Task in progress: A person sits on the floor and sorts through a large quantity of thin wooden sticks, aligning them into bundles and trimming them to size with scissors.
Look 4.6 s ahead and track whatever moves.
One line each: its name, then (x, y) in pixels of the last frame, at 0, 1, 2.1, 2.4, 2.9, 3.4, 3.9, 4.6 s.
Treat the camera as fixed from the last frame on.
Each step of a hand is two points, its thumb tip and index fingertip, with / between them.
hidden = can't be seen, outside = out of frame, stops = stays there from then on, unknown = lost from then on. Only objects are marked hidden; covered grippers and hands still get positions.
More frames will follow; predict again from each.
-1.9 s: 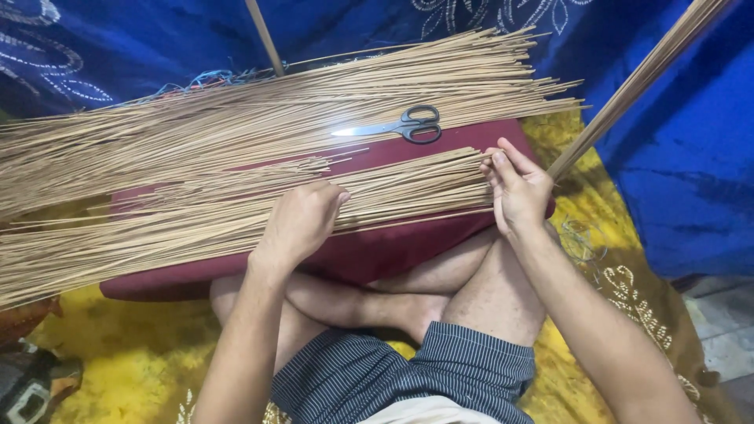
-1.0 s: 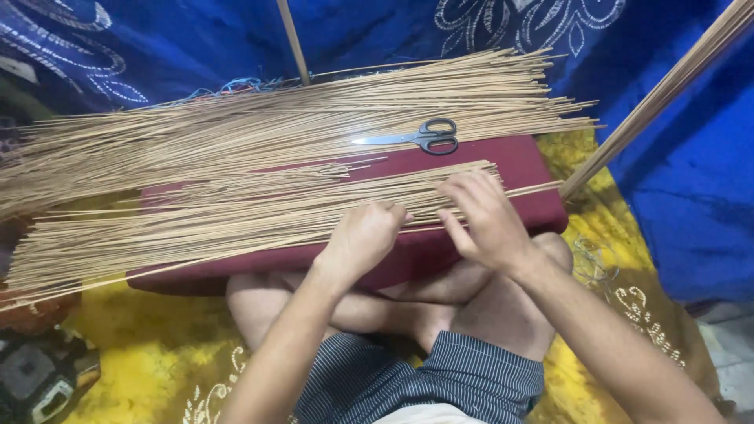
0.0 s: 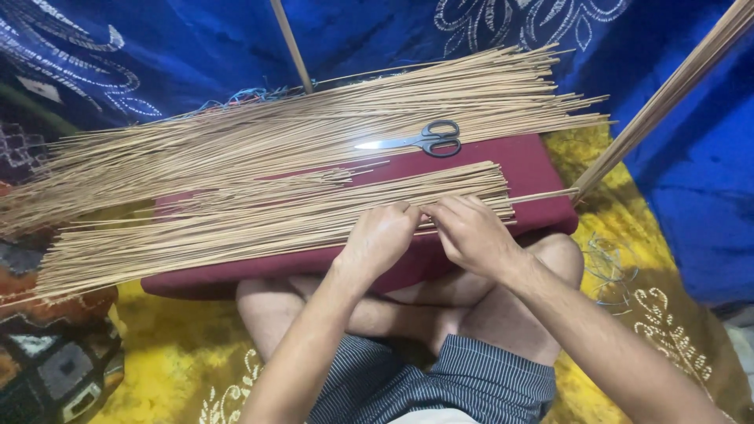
pair of thin wooden sticks: (297, 239) (352, 228) (409, 228) (405, 227) (387, 227) (390, 206) (379, 202) (366, 198)
left hand: (408, 216)/(408, 222) (406, 226)/(403, 225) (391, 225)/(385, 231) (370, 224)/(366, 222) (365, 222)/(362, 219) (368, 217)/(363, 232) (337, 166)/(343, 145) (330, 176)/(336, 166)
right hand: (438, 220)/(424, 213) (437, 229)/(431, 227) (427, 236)/(419, 231) (436, 233)/(427, 230) (411, 239)/(405, 237) (410, 217)/(400, 222) (400, 213)/(395, 220) (449, 152)/(446, 137)

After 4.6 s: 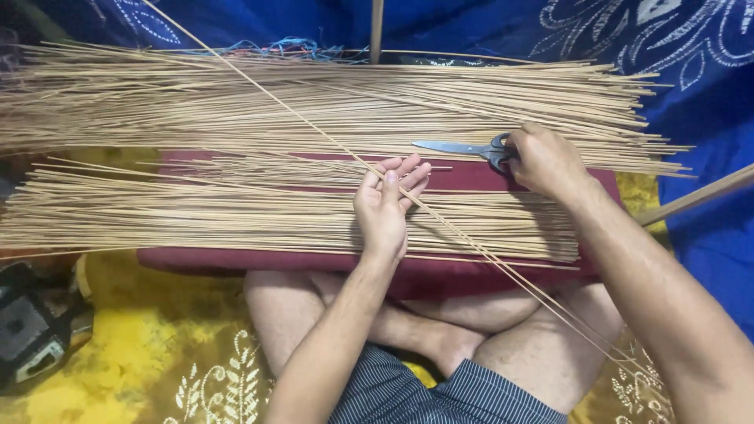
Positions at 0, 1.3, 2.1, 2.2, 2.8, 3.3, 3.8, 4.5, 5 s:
black-handled scissors: (483, 151) (387, 151) (378, 157) (378, 157) (381, 159) (392, 141) (458, 141) (451, 141) (451, 141)
pair of thin wooden sticks: (424, 206) (411, 219) (416, 218) (416, 219) (424, 221) (504, 287) (494, 279) (522, 249) (562, 234)
left hand: (388, 172)/(396, 161) (389, 186)/(388, 169) (403, 189)/(403, 176) (401, 188)/(401, 176) (396, 188)/(403, 174) (410, 186)/(416, 169) (376, 189)/(386, 173) (279, 175)/(281, 156) (423, 256)/(421, 248)
right hand: (515, 165)/(514, 148) (411, 167)/(442, 141) (411, 160)/(435, 146) (409, 165)/(436, 147) (420, 157)/(441, 144) (427, 143)/(442, 127) (482, 160)/(484, 142) (476, 239)/(472, 248) (476, 228)/(462, 225)

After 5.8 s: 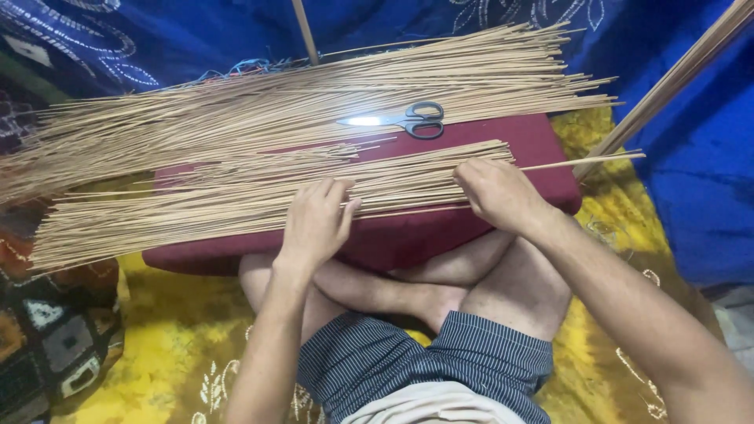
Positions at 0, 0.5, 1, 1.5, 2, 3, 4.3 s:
pair of thin wooden sticks: (401, 188) (318, 199) (293, 192) hidden hidden hidden hidden
left hand: (354, 203)/(354, 186) (361, 193)/(364, 191) (351, 186)/(356, 188) (351, 188)/(353, 189) (350, 188)/(348, 187) (371, 205)/(359, 173) (247, 144)/(239, 131)
right hand: (462, 182)/(466, 184) (471, 182)/(466, 180) (530, 160)/(522, 158) (525, 165)/(525, 155) (520, 170)/(523, 160) (484, 208)/(515, 165) (293, 103)/(293, 98)

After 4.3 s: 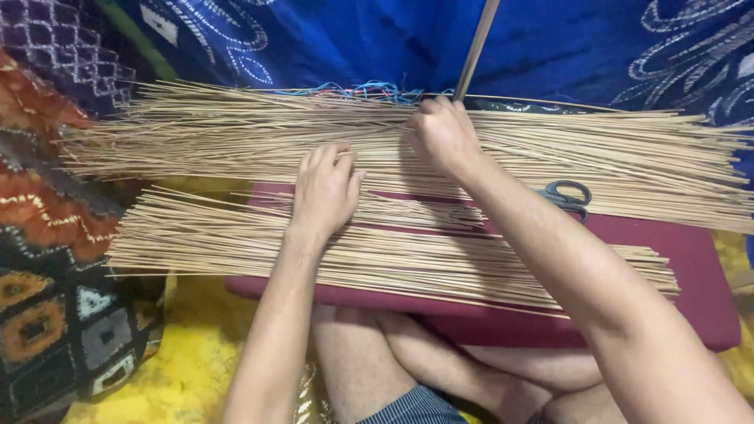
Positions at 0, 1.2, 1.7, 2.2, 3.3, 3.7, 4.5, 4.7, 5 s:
left hand: (361, 175)/(356, 158) (340, 189)/(353, 181) (343, 196)/(360, 191) (342, 197)/(357, 195) (348, 200)/(354, 191) (442, 238)/(451, 220) (465, 276)/(471, 265) (533, 295)/(540, 287) (522, 265)/(527, 267)
right hand: (414, 137)/(416, 132) (434, 203)/(435, 198) (417, 185)/(421, 180) (476, 184)/(480, 178) (536, 154)/(538, 161) (552, 201)/(557, 206) (631, 291)/(632, 290) (581, 301)/(578, 294) (664, 288)/(658, 282)

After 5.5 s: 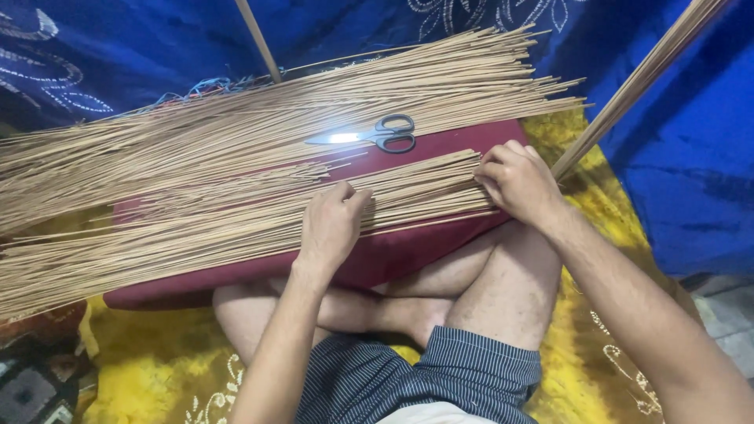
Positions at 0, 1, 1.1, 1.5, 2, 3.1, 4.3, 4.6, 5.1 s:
pair of thin wooden sticks: hidden hidden hidden (259, 243) (270, 323) (359, 299) (442, 297) (463, 295) (485, 301)
left hand: (364, 200)/(370, 197) (363, 204)/(368, 198) (360, 205)/(365, 202) (360, 224)/(366, 225) (404, 294)/(401, 300) (415, 301)/(405, 295) (384, 305)/(381, 299) stops
right hand: (481, 180)/(484, 178) (496, 172)/(504, 159) (494, 175)/(502, 161) (499, 192)/(510, 172) (508, 274)/(528, 244) (438, 300)/(439, 293) (437, 302)/(433, 301) (427, 301)/(430, 302) (411, 304)/(410, 305)

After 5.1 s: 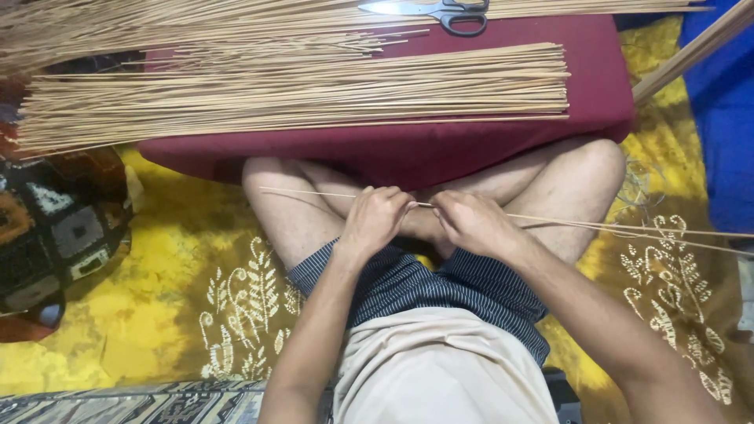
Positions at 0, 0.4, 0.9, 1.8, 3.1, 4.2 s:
black-handled scissors: (432, 11) (432, 11) (432, 11) (435, 23) (378, 28) (372, 28)
pair of thin wooden sticks: (518, 217) (530, 218) (512, 217) (448, 124) (445, 126) (439, 127)
left hand: (413, 205)/(410, 207) (382, 185)/(385, 173) (381, 171)/(389, 149) (366, 73)/(374, 60) (371, 71)/(379, 56) (372, 76)/(379, 57)
right hand: (441, 208)/(439, 211) (443, 194)/(444, 202) (426, 187)/(420, 197) (467, 42)/(467, 20) (409, 47)/(441, 26) (401, 56)/(432, 31)

